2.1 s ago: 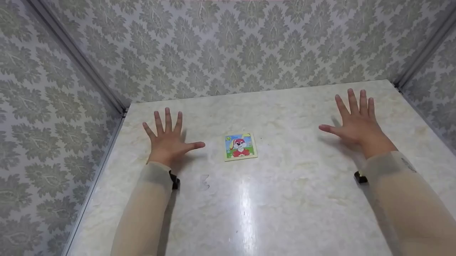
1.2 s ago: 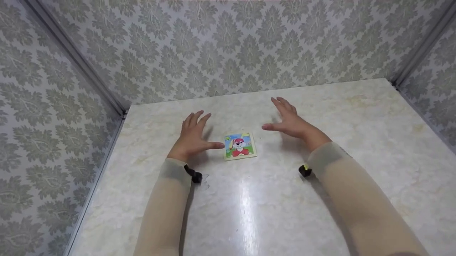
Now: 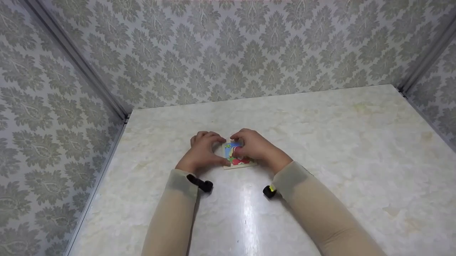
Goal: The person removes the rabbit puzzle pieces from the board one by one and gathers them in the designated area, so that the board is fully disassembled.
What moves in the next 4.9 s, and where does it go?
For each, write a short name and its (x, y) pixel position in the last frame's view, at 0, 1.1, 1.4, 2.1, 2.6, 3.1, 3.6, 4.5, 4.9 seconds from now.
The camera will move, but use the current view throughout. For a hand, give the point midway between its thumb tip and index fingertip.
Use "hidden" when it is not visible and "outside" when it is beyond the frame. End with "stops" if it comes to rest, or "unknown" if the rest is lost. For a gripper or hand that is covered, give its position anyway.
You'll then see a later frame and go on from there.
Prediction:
blue and green corner puzzle piece: (227, 146) (227, 146) (230, 146) (232, 146) (235, 145) (254, 136) (266, 133) stops
right hand: (228, 144) (227, 150) (228, 149) (230, 146) (234, 144) (253, 135) (265, 131) (246, 132) (232, 141)

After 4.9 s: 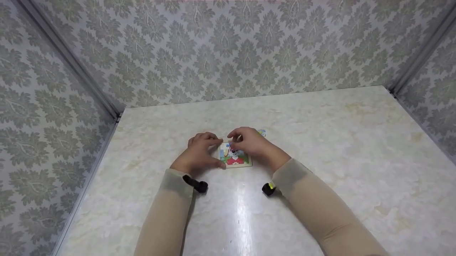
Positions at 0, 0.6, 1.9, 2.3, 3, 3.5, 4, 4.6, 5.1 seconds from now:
blue and red puzzle piece: (232, 145) (231, 145) (233, 145) (239, 137) (263, 131) (277, 126) (277, 130) stops
right hand: (226, 141) (225, 145) (227, 142) (233, 135) (261, 128) (274, 126) (275, 129) (273, 128) (252, 130)

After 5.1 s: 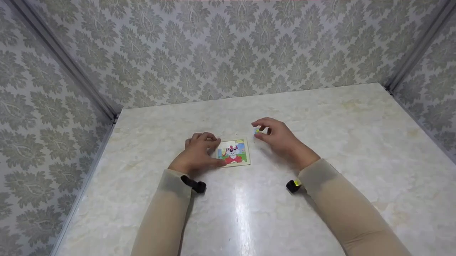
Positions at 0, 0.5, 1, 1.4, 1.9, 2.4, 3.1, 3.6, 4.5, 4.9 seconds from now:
blue and yellow corner puzzle piece: (240, 144) (240, 144) (240, 144) (240, 144) (240, 144) (241, 143) (259, 129) (276, 125) (294, 127) (294, 127)
right hand: (249, 128) (235, 134) (234, 145) (234, 146) (236, 142) (238, 139) (257, 125) (273, 122) (290, 125) (290, 122)

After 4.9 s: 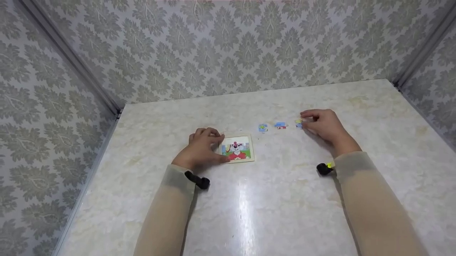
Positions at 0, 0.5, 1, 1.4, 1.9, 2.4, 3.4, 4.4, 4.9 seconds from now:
blue puzzle piece with yellow rabbit ear: (226, 149) (226, 149) (226, 149) (226, 149) (226, 149) (226, 149) (226, 148) (227, 148) (246, 141)
right hand: (295, 118) (276, 112) (242, 116) (230, 130) (225, 145) (225, 148) (225, 147) (227, 146) (244, 139)

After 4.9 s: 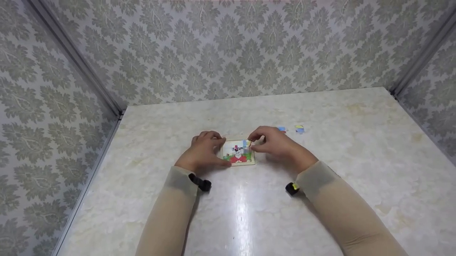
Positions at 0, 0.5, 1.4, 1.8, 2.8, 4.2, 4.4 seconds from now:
blue puzzle piece with yellow rabbit ear: (247, 144) (263, 142) (265, 146) stops
right hand: (245, 143) (261, 141) (264, 143) (256, 139) (231, 148) stops

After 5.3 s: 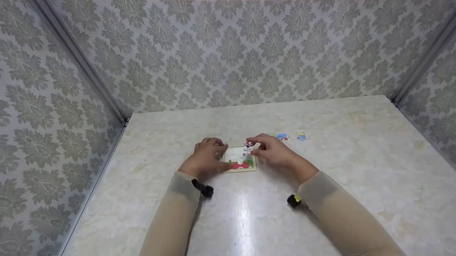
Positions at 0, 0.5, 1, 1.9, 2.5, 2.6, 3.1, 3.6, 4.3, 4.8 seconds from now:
rabbit face puzzle piece: (249, 146) (279, 139) (288, 147) stops
right hand: (244, 144) (272, 138) (282, 144) (278, 145) (248, 144) (244, 145) (240, 154) (240, 158) (242, 156) (241, 154)

